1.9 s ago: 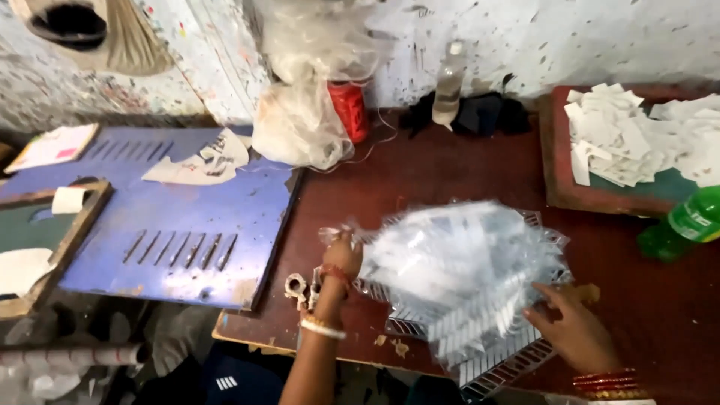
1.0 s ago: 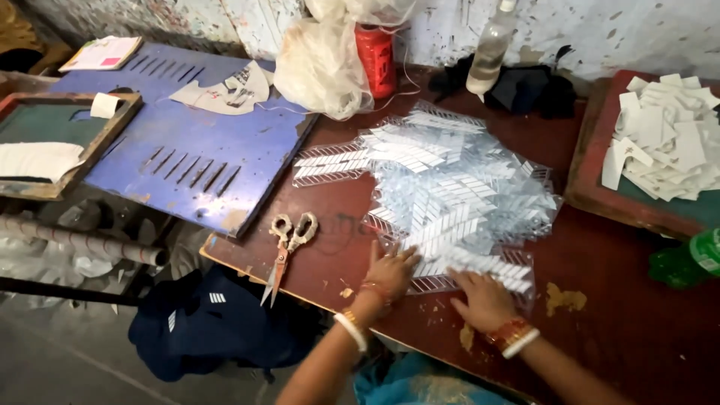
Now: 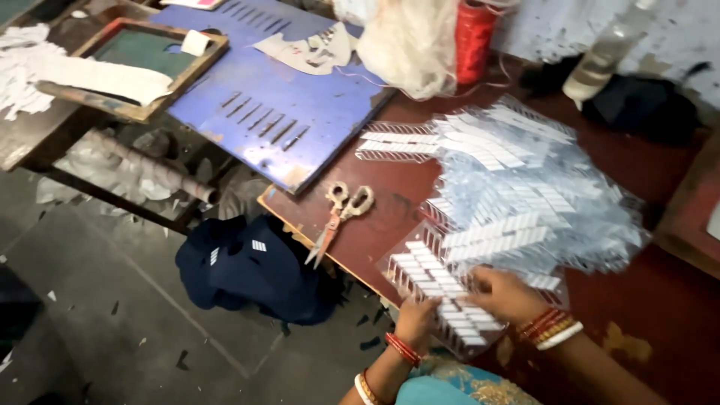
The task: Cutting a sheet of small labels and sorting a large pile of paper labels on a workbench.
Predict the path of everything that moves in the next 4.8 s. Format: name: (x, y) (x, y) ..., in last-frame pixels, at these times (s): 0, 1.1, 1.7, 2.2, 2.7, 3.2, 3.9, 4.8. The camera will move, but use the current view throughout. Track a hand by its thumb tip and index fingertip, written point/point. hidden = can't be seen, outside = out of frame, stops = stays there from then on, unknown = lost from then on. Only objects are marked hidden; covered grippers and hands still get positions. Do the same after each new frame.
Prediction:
clear sheet of white striped labels: (441, 292) (343, 263) (339, 218) (327, 174) (349, 174) (354, 181) (378, 197) (389, 209)
scissors with wrapped handles: (336, 219) (389, 179) (386, 186) (445, 259) (426, 244) (440, 254) (449, 272) (440, 258)
left hand: (439, 301)/(445, 291) (345, 274)/(344, 265) (352, 229)/(342, 215) (341, 190)/(325, 174) (363, 189)/(346, 168) (370, 197)/(350, 174) (388, 214)/(375, 190) (400, 226)/(387, 198)
right hand: (460, 283)/(460, 270) (411, 215)/(410, 199) (404, 220)/(416, 197) (480, 302)/(467, 285) (443, 299)/(435, 272) (452, 308)/(454, 294) (452, 316)/(457, 299) (454, 304)/(449, 274)

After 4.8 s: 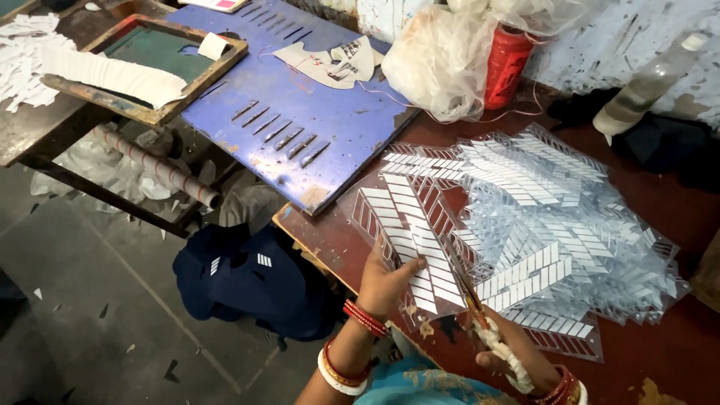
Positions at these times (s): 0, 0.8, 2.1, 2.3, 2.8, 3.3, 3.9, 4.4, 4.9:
clear sheet of white striped labels: (411, 242) (427, 261) (434, 284) (429, 284) (405, 285) (376, 271) (330, 210) (358, 220) (374, 230)
scissors with wrapped handles: (477, 309) (479, 306) (467, 280) (465, 283) (454, 254) (455, 203) (435, 299) (434, 281) (432, 272)
left hand: (422, 262)/(409, 230) (439, 285)/(420, 242) (440, 306)/(430, 266) (438, 310)/(430, 268) (411, 308)/(409, 269) (352, 271)/(371, 240) (354, 231)/(342, 219) (376, 241)/(363, 227) (389, 258)/(378, 243)
right hand: (474, 348)/(466, 312) (467, 342)/(458, 295) (468, 308)/(459, 289) (463, 308)/(455, 289) (448, 283)/(450, 281) (423, 247)/(427, 228) (438, 337)/(428, 298) (429, 316)/(427, 296) (430, 308)/(422, 282)

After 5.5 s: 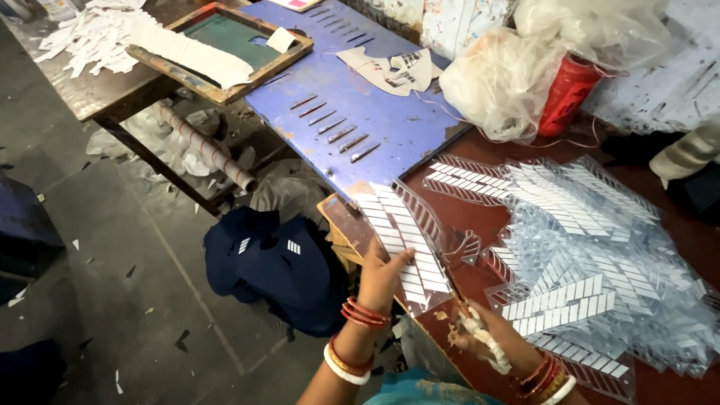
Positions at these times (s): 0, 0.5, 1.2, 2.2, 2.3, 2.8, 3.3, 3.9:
clear sheet of white striped labels: (403, 242) (403, 249) (419, 271) (427, 296) (425, 297) (436, 313) (436, 282) hidden
scissors with wrapped handles: (465, 308) (462, 309) (464, 299) (460, 274) (458, 278) (466, 274) (438, 307) (252, 306)
left hand: (412, 250)/(405, 234) (416, 257)/(408, 243) (425, 273)/(420, 250) (428, 278)/(430, 263) (427, 282)/(428, 265) (438, 301)/(433, 280) (428, 289)/(430, 278) (258, 300)/(268, 299)
right hand: (453, 335)/(450, 316) (453, 334)/(451, 319) (454, 329)/(451, 301) (463, 302)/(443, 288) (465, 298)/(448, 290) (465, 292)/(458, 293) (439, 319)/(440, 285) (291, 325)/(288, 304)

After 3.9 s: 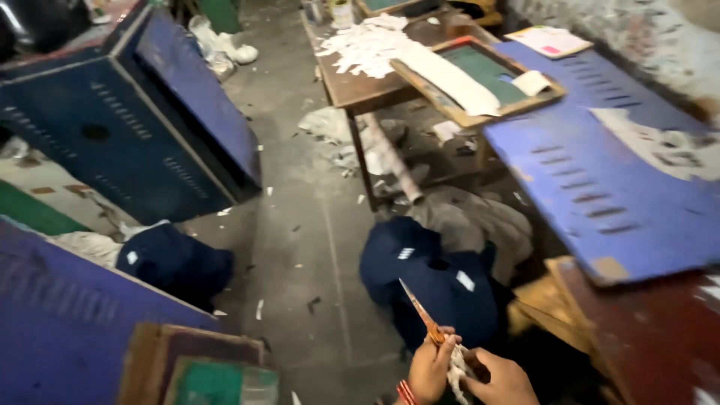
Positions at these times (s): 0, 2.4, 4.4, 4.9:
scissors with wrapped handles: (439, 337) (438, 76) hidden hidden
wooden screen frame with green mesh: (478, 79) (478, 79) (529, 191) (526, 170)
small white square piece: (531, 83) (531, 83) (512, 84) (498, 58)
long stack of white pieces: (450, 81) (450, 81) (507, 99) (476, 51)
right hand: (463, 376)/(464, 352) (422, 101)/(424, 105) (509, 105)/(526, 97) (483, 84)/(493, 77)

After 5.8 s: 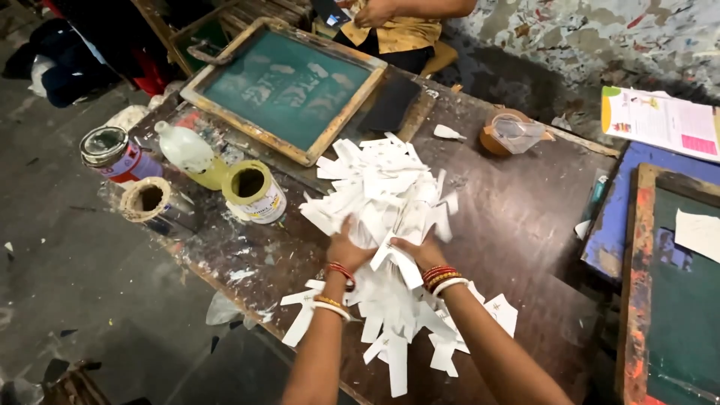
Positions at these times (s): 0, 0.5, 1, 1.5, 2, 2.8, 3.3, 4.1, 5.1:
large heap of white paper labels: (385, 219) (432, 229) (594, 241) (672, 281) (669, 297) (693, 308) (669, 303) (690, 299) (690, 299)
small bunch of printed white labels: hidden hidden (404, 320) (404, 320) (404, 320) (404, 320) (404, 320) (439, 312) hidden
left hand: (382, 250)/(337, 213) (432, 265)/(396, 225) (580, 290)/(535, 226) (684, 341)/(634, 274) (670, 391)/(648, 324) (594, 388)/(597, 373) (664, 346)/(658, 286) (440, 345)/(420, 298) (408, 276)/(377, 253)
right hand: (396, 241)/(422, 217) (446, 260)/(441, 243) (604, 289)/(590, 260) (708, 294)/(691, 286) (715, 298)/outside outside outside (464, 352)/(470, 293) (482, 251)/(488, 207)

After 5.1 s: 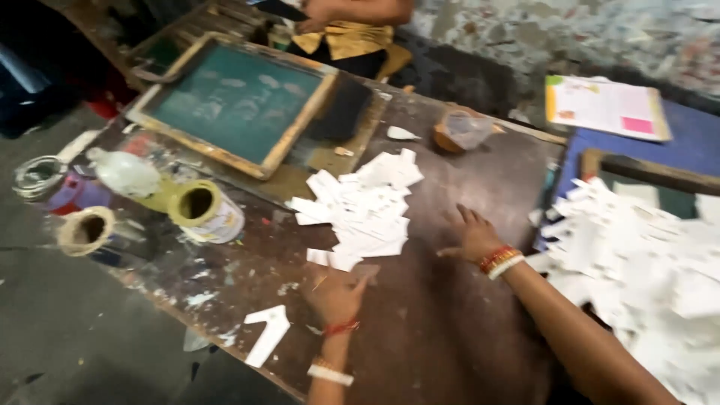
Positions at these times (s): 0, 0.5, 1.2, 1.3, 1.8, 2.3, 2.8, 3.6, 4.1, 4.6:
large heap of white paper labels: (641, 270) (641, 270) (641, 270) (641, 270) (640, 280) (668, 285) (677, 291) (704, 269) (673, 292) (664, 273)
bunch of white paper labels: (362, 209) (357, 203) (470, 313) (538, 302) hidden hidden hidden hidden hidden hidden
V-shaped white label: (268, 332) (326, 275) hidden hidden hidden hidden hidden hidden hidden hidden
left hand: (374, 276)/(342, 255) (364, 293)/(319, 253) (459, 307)/(449, 283) (510, 295)/(495, 270) (595, 302)/(574, 240) (479, 301)/(468, 281) (601, 274)/(556, 233) (639, 305)/(640, 271) (596, 322)/(601, 301) (347, 250)/(331, 241)
right hand: (445, 246)/(449, 202) (360, 194)/(369, 162) (462, 309)/(453, 290) (508, 296)/(496, 282) (658, 263)/(632, 214) (552, 279)/(545, 220) (630, 228)/(637, 211) outside (583, 235)/(598, 205) (475, 261)/(472, 252)

